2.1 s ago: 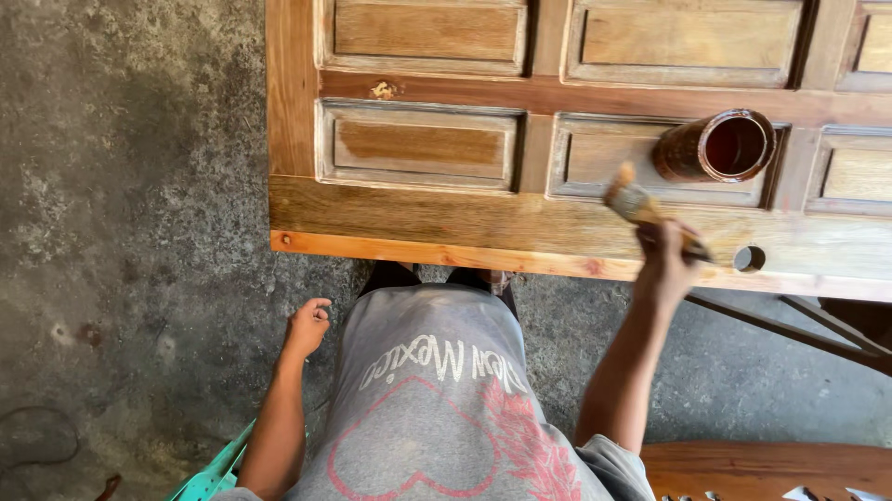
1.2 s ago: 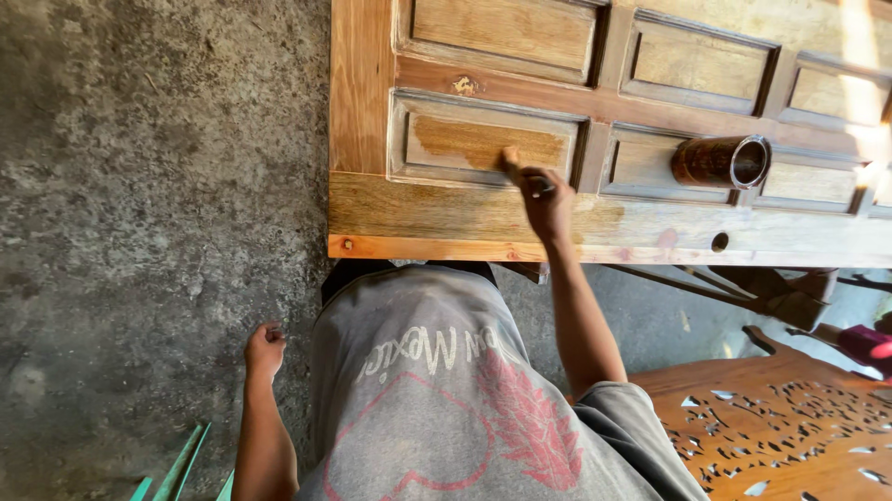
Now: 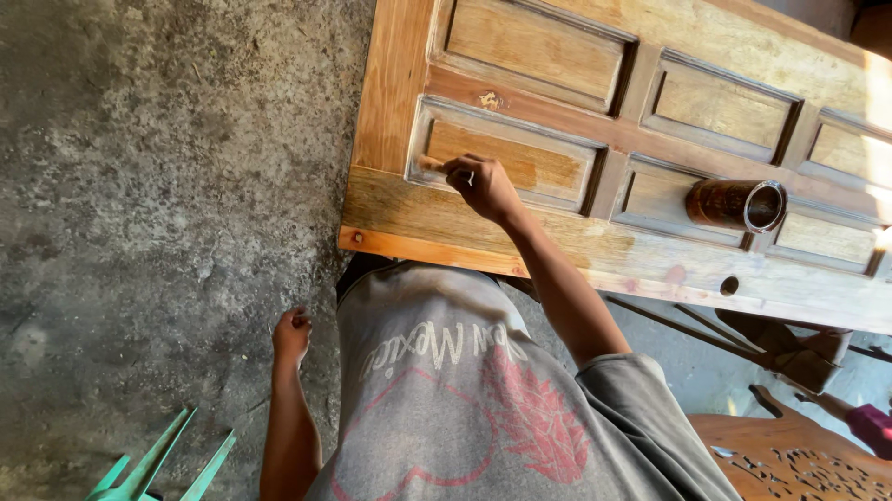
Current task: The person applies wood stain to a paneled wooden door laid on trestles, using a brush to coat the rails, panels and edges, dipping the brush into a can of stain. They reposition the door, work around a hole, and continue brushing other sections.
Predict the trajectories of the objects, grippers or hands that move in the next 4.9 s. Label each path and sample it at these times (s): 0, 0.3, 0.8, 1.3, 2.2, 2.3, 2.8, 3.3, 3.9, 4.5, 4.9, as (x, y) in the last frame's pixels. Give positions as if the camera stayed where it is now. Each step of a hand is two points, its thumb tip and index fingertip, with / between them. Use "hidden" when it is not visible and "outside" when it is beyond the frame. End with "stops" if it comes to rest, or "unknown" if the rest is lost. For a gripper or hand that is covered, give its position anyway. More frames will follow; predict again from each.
wooden-handled paintbrush: (446, 168) (502, 181) (477, 148) (543, 158) (586, 209) (601, 194) (578, 205) (579, 218) (693, 306) (821, 292) (799, 210)
left hand: (316, 311)/(309, 294) (317, 309)/(315, 291) (316, 310)/(311, 290) (321, 325)/(316, 309) (322, 300)/(319, 287) (322, 302)/(320, 289) (309, 278)/(310, 264) (466, 228)/(478, 214) (503, 36)/(523, 42) (504, 185)/(525, 179) (493, 265)/(497, 262)
right hand: (451, 167)/(447, 161) (507, 183)/(508, 178) (474, 150)/(478, 145) (550, 149)/(553, 145) (586, 214)/(590, 208) (600, 201)/(605, 195) (572, 205)/(575, 205) (585, 214)/(586, 212) (701, 309)/(702, 306) (836, 296)/(835, 290) (802, 206)/(809, 205)

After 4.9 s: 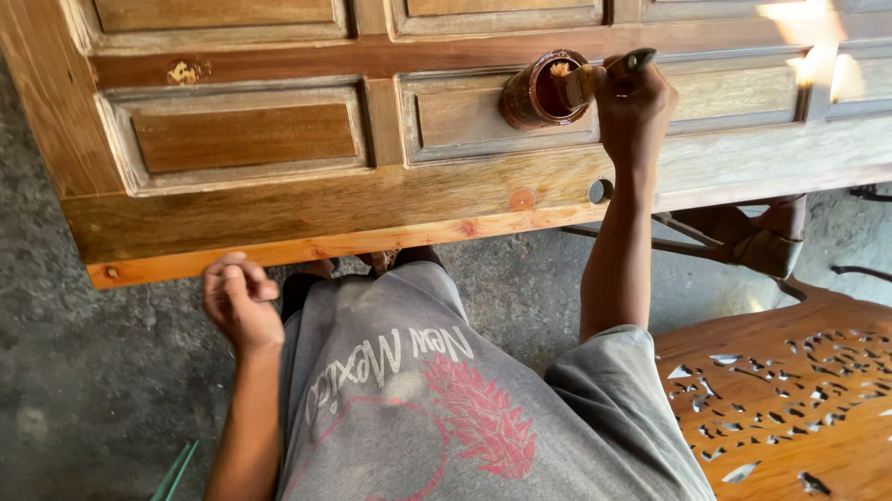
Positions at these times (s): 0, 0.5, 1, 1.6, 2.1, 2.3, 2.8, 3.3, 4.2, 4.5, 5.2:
wooden-handled paintbrush: (596, 78) (579, 72) (576, 71) (634, 114) (401, 145) (280, 171) (281, 174) (309, 171) (171, 166) (220, 142) (164, 171)
left hand: (230, 266)/(237, 262) (242, 331)/(242, 327) (260, 346)/(249, 338) (256, 332)/(243, 322) (219, 313)/(207, 304) (186, 322)/(178, 312) (135, 341)/(135, 337) (183, 349)/(183, 343) (202, 357)/(201, 355) (237, 367)/(248, 360) (195, 389)/(195, 383)
right hand: (600, 72)/(604, 67) (572, 65)/(582, 68) (573, 67)/(585, 65) (652, 99)/(655, 96) (409, 143)/(412, 134) (286, 179)/(282, 167) (286, 178)/(279, 171) (308, 173)/(306, 167) (181, 175)/(175, 169) (210, 142)/(215, 138) (144, 161)/(148, 153)

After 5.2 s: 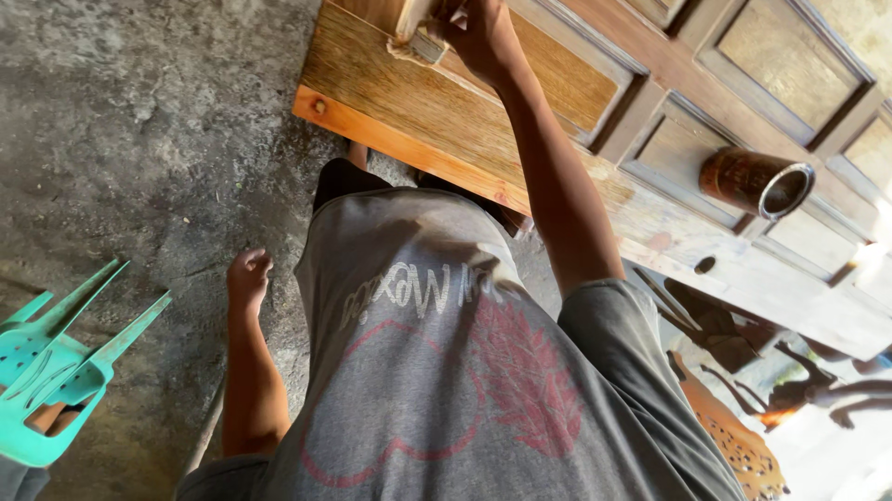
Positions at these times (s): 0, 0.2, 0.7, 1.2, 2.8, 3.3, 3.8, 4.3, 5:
wooden-handled paintbrush: (436, 38) (501, 73) (541, 94) (588, 143) (621, 85) (600, 128) (591, 119) (653, 86) (626, 106)
left hand: (275, 242)/(268, 234) (291, 224)/(283, 217) (282, 220)/(277, 212) (293, 201)/(287, 193) (297, 211)/(290, 206) (299, 214)/(294, 211) (295, 207)/(292, 199) (294, 207)/(288, 200) (287, 216)/(284, 216)
right hand: (428, 16)/(435, 9) (493, 63)/(498, 60) (538, 99)/(539, 96) (580, 138)/(582, 137) (616, 79)/(624, 69) (589, 128)/(597, 124) (583, 125)/(589, 116) (644, 74)/(638, 78) (640, 105)/(640, 99)

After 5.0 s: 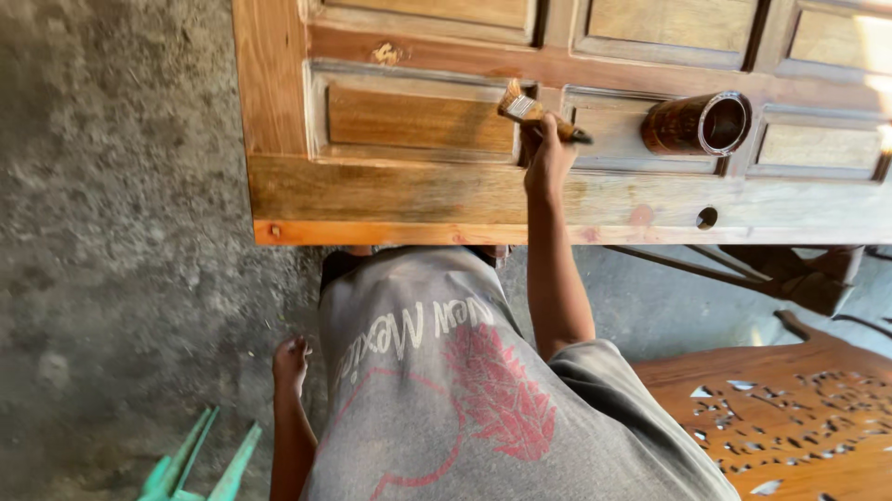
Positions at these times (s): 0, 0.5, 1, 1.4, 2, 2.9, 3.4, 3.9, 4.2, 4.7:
wooden-handled paintbrush: (539, 118) (442, 101) (516, 111) (396, 99) (340, 98) (346, 98) (382, 80) (429, 158) (422, 181) (503, 136)
left hand: (305, 324)/(306, 324) (265, 303)/(264, 296) (249, 294)/(249, 291) (230, 288)/(230, 283) (233, 310)/(235, 307) (281, 299)/(276, 279) (291, 267)/(279, 243) (369, 213)/(385, 214) (410, 183)/(439, 184) (506, 141)/(518, 158)
right hand: (549, 112)/(549, 107) (435, 91)/(437, 91) (518, 93)/(522, 93) (396, 112)/(396, 99) (349, 97)/(337, 100) (353, 108)/(344, 106) (378, 84)/(375, 87) (426, 177)/(428, 172) (424, 234)/(437, 207) (503, 310)/(521, 299)

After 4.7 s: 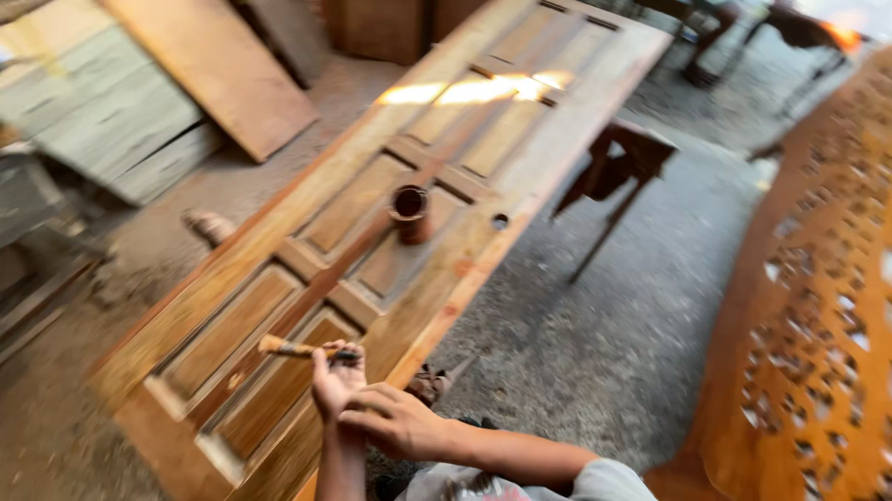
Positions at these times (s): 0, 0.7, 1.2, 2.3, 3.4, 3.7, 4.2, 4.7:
wooden-handled paintbrush: (307, 351) (352, 334) (346, 322) (365, 312) (368, 342) (350, 337) (325, 329) (338, 339)
left hand: (313, 350)/(329, 348) (361, 331)/(377, 327) (357, 310)/(372, 307) (376, 307)/(387, 304) (379, 337)/(390, 333) (362, 330)/(372, 328) (336, 326)/(347, 320) (345, 335)/(357, 332)
right hand: (368, 436)/(345, 418) (414, 424)/(408, 407) (410, 414)/(406, 396) (413, 397)/(412, 383) (417, 431)/(410, 417) (412, 441)/(398, 400) (403, 472)/(382, 406) (397, 473)/(379, 403)

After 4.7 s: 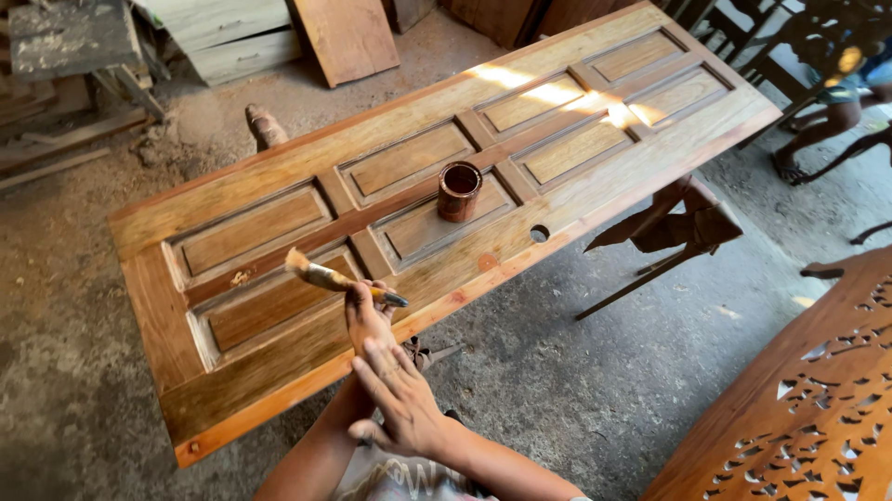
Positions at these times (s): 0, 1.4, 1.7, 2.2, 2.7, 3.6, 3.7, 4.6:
wooden-handled paintbrush: (344, 284) (277, 325) (204, 328) (302, 275) (302, 278) (407, 204) (445, 181) (478, 179)
left hand: (353, 283)/(364, 284) (156, 483)/(164, 475) outside outside outside outside outside outside
right hand: (352, 434)/(361, 361) (279, 328)/(283, 319) (208, 337)/(202, 334) (307, 284)/(297, 284) (301, 284)/(290, 279) (402, 200)/(404, 201) (446, 178)/(448, 175) (475, 176)/(479, 177)

